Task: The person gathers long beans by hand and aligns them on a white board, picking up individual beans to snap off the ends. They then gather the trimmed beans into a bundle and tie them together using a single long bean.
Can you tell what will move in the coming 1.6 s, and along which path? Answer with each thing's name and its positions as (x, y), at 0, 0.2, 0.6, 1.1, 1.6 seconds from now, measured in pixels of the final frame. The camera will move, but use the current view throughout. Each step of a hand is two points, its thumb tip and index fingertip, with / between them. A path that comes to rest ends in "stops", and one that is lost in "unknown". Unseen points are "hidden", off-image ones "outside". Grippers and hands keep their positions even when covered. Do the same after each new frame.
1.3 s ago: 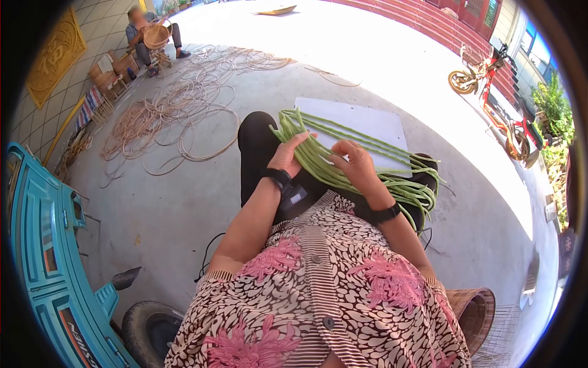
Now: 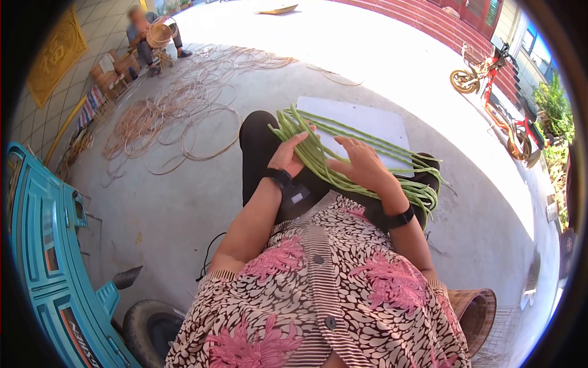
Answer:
right hand: (329, 163)/(339, 140) (312, 169)/(324, 150) (332, 140)/(337, 132) (339, 141)/(345, 134) (333, 139)/(336, 139)

